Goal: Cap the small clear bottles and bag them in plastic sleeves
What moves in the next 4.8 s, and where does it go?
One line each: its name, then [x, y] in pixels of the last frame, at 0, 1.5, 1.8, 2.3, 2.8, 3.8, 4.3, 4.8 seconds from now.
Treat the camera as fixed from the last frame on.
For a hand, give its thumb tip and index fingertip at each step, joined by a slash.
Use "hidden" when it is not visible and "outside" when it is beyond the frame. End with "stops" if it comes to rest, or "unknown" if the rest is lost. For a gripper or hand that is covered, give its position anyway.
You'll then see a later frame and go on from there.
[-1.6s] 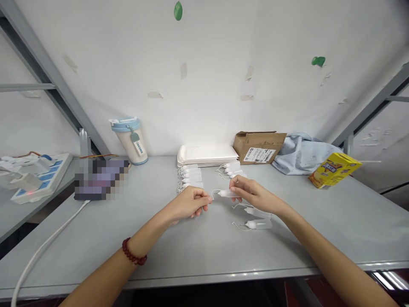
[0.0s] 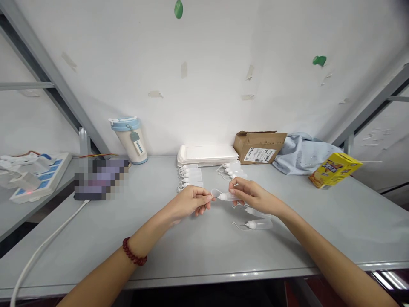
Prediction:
small clear bottle with white tethered cap: [228, 197] [224, 199] [222, 194] [220, 195] [219, 201] [196, 202] stops
left hand: [217, 196]/[214, 204] [214, 196]/[214, 205] [207, 186]/[207, 199] [210, 193]/[207, 205] [212, 200]/[206, 211] [188, 203]/[176, 211] [188, 205]/[175, 210] [192, 188]/[180, 199]
right hand: [232, 190]/[232, 195] [226, 193]/[228, 194] [228, 192]/[230, 193] [226, 198]/[228, 196] [223, 205]/[222, 205] [241, 193]/[241, 197] [262, 210]/[260, 202] [265, 209]/[261, 204]

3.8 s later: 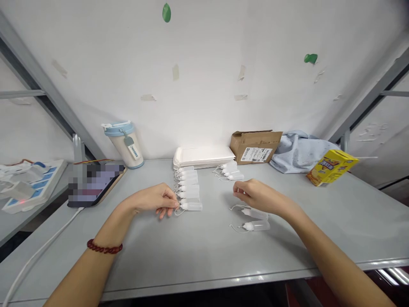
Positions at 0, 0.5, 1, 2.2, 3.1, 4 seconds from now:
small clear bottle with white tethered cap: hidden [261, 208] [261, 206] [226, 205] [221, 204] [220, 205]
left hand: [183, 206]/[171, 215] [183, 209]/[171, 215] [187, 191]/[175, 203] [206, 198]/[204, 208] [205, 194]/[208, 206] [208, 201]/[205, 216]
right hand: [237, 194]/[238, 198] [259, 211]/[257, 202] [262, 209]/[259, 204] [221, 204]/[221, 209] [217, 202]/[219, 211] [217, 208]/[216, 212]

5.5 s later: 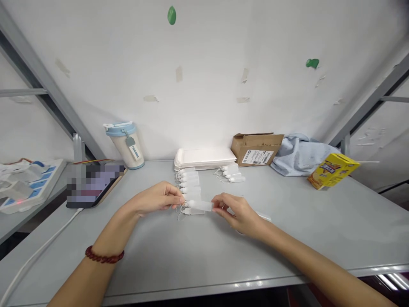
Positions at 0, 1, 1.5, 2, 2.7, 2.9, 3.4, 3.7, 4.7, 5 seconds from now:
small clear bottle with white tethered cap: [258, 231] [258, 231] [258, 231] [258, 231] [258, 231] [258, 231] [259, 230] [239, 215] [228, 213] [228, 215]
left hand: [187, 202]/[178, 210] [184, 206]/[175, 215] [185, 206]/[173, 217] [183, 204]/[173, 215] [197, 206]/[196, 212] [197, 207]/[198, 212] [196, 197]/[195, 204] [198, 197]/[200, 203] [208, 203]/[209, 204] [210, 204]/[211, 204]
right hand: [217, 210]/[213, 207] [213, 220]/[205, 210] [212, 225]/[204, 212] [211, 235]/[201, 220] [228, 207]/[228, 212] [241, 207]/[243, 214] [267, 237]/[259, 228] [246, 222]/[244, 222] [226, 210]/[237, 220] [226, 210]/[238, 220]

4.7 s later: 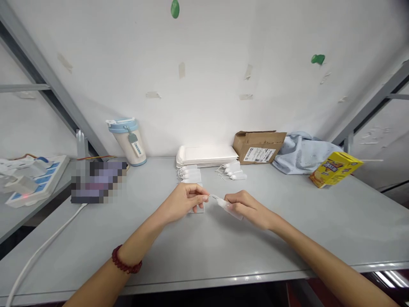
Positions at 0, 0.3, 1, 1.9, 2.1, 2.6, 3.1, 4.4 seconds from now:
small clear bottle with white tethered cap: [230, 208] [229, 209] [230, 212] [230, 216] [230, 217] [231, 212] [231, 213] [194, 170]
left hand: [210, 198]/[210, 200] [212, 199]/[212, 199] [214, 203]/[214, 202] [217, 210]/[214, 210] [217, 211]/[214, 211] [213, 201]/[215, 204] [219, 207]/[215, 217] [183, 171]/[182, 176]
right hand: [228, 205]/[238, 215] [227, 205]/[239, 215] [227, 207]/[240, 218] [228, 213]/[238, 222] [229, 214]/[238, 223] [226, 206]/[236, 216] [227, 207]/[235, 219] [233, 186]/[241, 194]

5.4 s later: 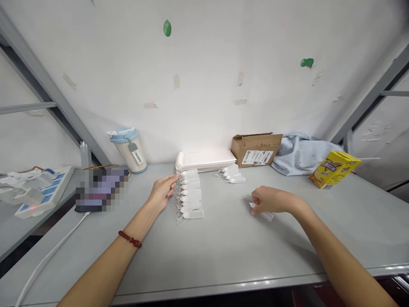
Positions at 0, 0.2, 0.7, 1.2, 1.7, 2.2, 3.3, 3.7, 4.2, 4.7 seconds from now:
small clear bottle with white tethered cap: [263, 211] [260, 210] [243, 198] [239, 198] [228, 205] [226, 208] [224, 203] [224, 198] [221, 198] [188, 173]
left hand: [182, 176]/[181, 177] [181, 175]/[182, 177] [179, 177]/[178, 177] [178, 176]/[176, 172] [210, 200]/[214, 205] [213, 198]/[210, 209] [210, 197]/[207, 208] [208, 197]/[207, 206] [207, 197]/[204, 205] [177, 177]/[177, 181]
right hand: [256, 214]/[263, 209] [253, 210]/[261, 207] [240, 199]/[245, 202] [235, 200]/[242, 203] [224, 208]/[227, 206] [220, 211]/[225, 210] [219, 208]/[223, 209] [221, 203]/[224, 207] [220, 204]/[221, 205] [236, 179]/[234, 173]

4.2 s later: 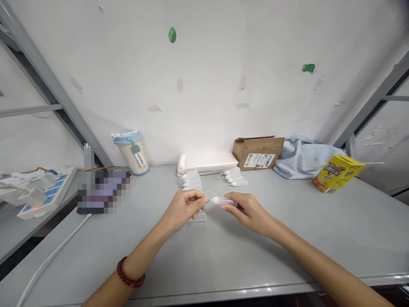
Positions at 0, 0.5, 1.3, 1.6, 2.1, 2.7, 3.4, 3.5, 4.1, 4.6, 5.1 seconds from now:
small clear bottle with white tethered cap: [224, 201] [190, 175] stops
small clear bottle with white tethered cap: [240, 182] [240, 182] [240, 182] [240, 182] [239, 184] [233, 189] [222, 204] [223, 204] [223, 204] [223, 206] [222, 208]
left hand: [209, 199]/[206, 208] [179, 179]/[179, 183] [185, 181]/[184, 186] [184, 181]/[181, 187] [180, 178]/[180, 182] [191, 184]/[191, 184] [208, 198]/[209, 202] [208, 199]/[210, 200] [209, 201]/[212, 202] [209, 205]/[213, 210] [210, 207]/[213, 214]
right hand: [223, 207]/[223, 207] [238, 182]/[236, 176] [234, 183]/[231, 170] [240, 181]/[237, 177] [241, 185]/[240, 185] [231, 193]/[231, 192] [222, 210]/[219, 205] [222, 210]/[219, 205] [222, 211]/[219, 205] [223, 210]/[218, 207] [222, 213]/[217, 210]

